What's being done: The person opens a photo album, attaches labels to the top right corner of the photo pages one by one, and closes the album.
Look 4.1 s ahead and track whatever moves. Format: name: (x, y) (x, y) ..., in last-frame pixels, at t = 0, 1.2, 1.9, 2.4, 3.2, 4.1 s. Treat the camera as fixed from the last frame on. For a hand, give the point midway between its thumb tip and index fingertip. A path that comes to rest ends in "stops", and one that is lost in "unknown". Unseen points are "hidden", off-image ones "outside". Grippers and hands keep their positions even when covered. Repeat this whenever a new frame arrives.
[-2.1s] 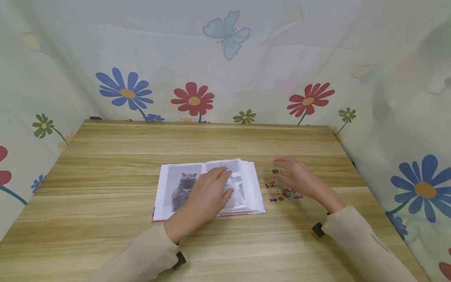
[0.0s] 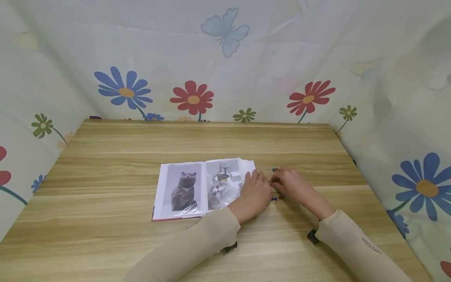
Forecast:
small red sticker: hidden hidden (272, 183) (274, 184) (284, 185) (284, 184)
right hand: (267, 183) (266, 182) (268, 182) (270, 182) (279, 182) (280, 181)

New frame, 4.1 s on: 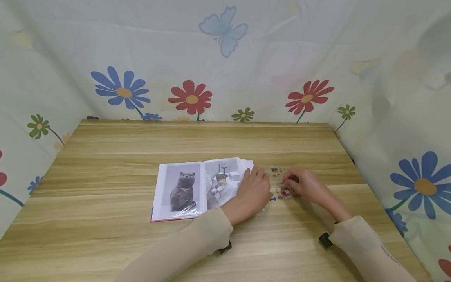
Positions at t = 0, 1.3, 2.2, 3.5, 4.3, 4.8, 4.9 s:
small red sticker: (283, 184) (260, 163) (229, 160) (196, 164) stops
left hand: (263, 184) (209, 167) (184, 173) (179, 181) (178, 185) stops
right hand: (279, 181) (255, 163) (226, 159) (192, 161) (191, 163) stops

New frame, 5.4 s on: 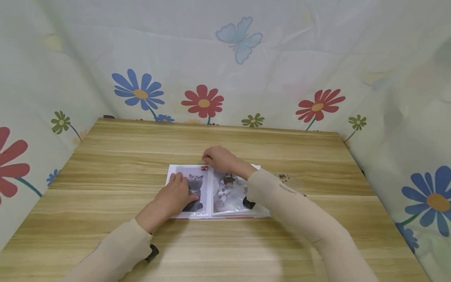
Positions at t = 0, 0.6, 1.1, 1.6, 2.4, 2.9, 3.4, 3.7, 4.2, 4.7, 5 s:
right hand: (200, 161) (199, 178) (201, 172) (199, 175) (201, 173) (202, 176) (202, 171) (200, 175) (201, 172) (204, 178) (204, 175)

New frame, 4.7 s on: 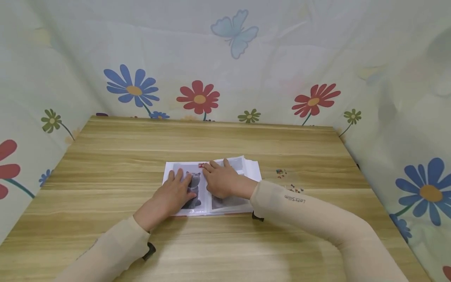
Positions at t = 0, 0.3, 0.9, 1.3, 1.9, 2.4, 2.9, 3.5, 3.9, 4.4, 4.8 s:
left hand: (190, 184) (190, 184) (190, 184) (190, 184) (190, 184) (190, 184) (189, 184) (202, 173) (211, 173) (228, 176) (241, 179)
right hand: (201, 176) (201, 172) (198, 174) (198, 172) (201, 171) (201, 170) (206, 164) (236, 149) (252, 153) (267, 161) (277, 171)

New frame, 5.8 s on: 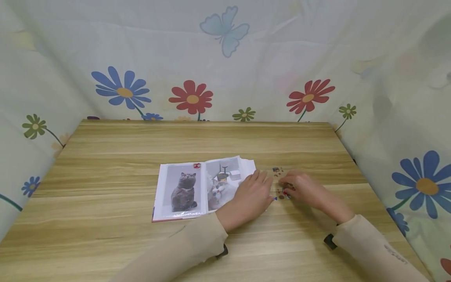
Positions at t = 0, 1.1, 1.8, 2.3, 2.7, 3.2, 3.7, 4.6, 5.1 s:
red and white sticker: (285, 191) (284, 190) (285, 190) (286, 192) (286, 193) (288, 195) (292, 199) (299, 199) (299, 193)
right hand: (277, 185) (277, 187) (279, 189) (281, 188) (283, 191) (285, 196) (287, 201) (293, 202) (292, 194)

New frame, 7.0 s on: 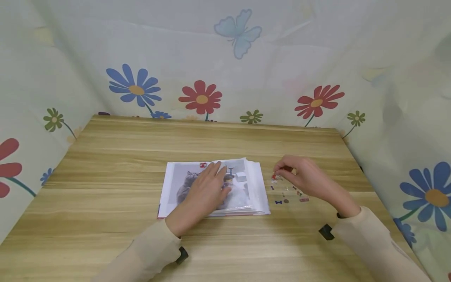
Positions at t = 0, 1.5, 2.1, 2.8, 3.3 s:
red and white sticker: (276, 177) (244, 164) stops
right hand: (270, 174) (237, 159) (235, 160) stops

